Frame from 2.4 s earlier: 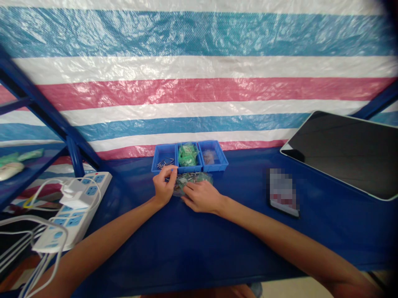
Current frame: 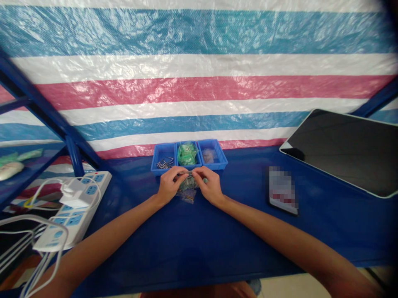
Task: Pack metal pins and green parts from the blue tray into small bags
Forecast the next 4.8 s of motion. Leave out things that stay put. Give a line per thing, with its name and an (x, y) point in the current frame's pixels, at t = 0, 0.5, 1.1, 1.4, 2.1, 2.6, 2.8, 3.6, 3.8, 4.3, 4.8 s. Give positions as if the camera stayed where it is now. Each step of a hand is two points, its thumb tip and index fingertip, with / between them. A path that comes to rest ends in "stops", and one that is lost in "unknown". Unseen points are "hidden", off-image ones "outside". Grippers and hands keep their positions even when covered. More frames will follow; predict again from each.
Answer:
left hand: (187, 176)/(188, 173) (186, 176)/(185, 175) (185, 175)/(185, 177) (181, 175)/(180, 168) (183, 174)/(185, 171) (182, 174)/(181, 166) (182, 174)/(181, 169) (186, 176)/(186, 173) stops

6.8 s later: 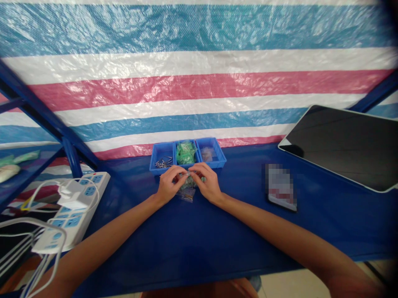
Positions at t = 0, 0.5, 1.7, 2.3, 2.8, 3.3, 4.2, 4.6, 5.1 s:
small clear bag of metal pins: (188, 175) (187, 176) (186, 172) (188, 174) (188, 170) (207, 151) (207, 154) stops
left hand: (187, 177)/(187, 175) (185, 176)/(187, 174) (180, 173)/(178, 166) (183, 177)/(185, 172) (184, 176)/(180, 164) (182, 175)/(185, 173) stops
right hand: (193, 174)/(188, 171) (192, 174)/(189, 174) (197, 172)/(191, 164) (193, 174)/(188, 172) (196, 169)/(193, 170) (212, 150)/(211, 153) (200, 183)/(202, 173) (201, 193)/(201, 174) (202, 184)/(202, 175)

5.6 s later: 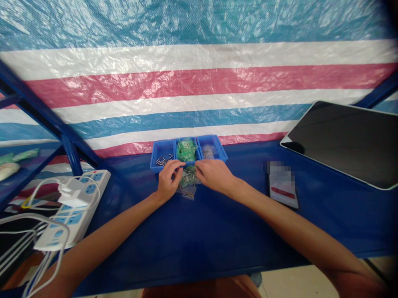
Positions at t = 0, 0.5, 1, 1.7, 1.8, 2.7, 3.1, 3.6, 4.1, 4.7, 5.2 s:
right hand: (197, 169)/(199, 171) (193, 170)/(189, 167) (196, 167)/(193, 168) (194, 170)/(193, 169) (195, 169)/(193, 169) (194, 170)/(193, 171) (194, 171)/(193, 171) (192, 174)/(191, 172) (191, 175)/(192, 176) (194, 172)/(191, 171) (196, 171)/(191, 169)

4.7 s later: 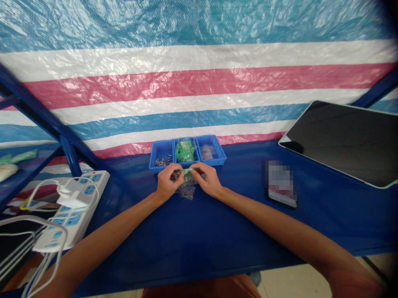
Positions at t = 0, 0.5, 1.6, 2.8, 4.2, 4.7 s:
left hand: (183, 174)/(183, 172) (181, 172)/(178, 166) (184, 173)/(184, 172) (181, 170)/(181, 178) stops
right hand: (192, 172)/(190, 172) (195, 171)/(189, 169) (193, 170)/(194, 174) (192, 173)/(192, 173) (192, 173)/(194, 178) (193, 172)/(195, 178)

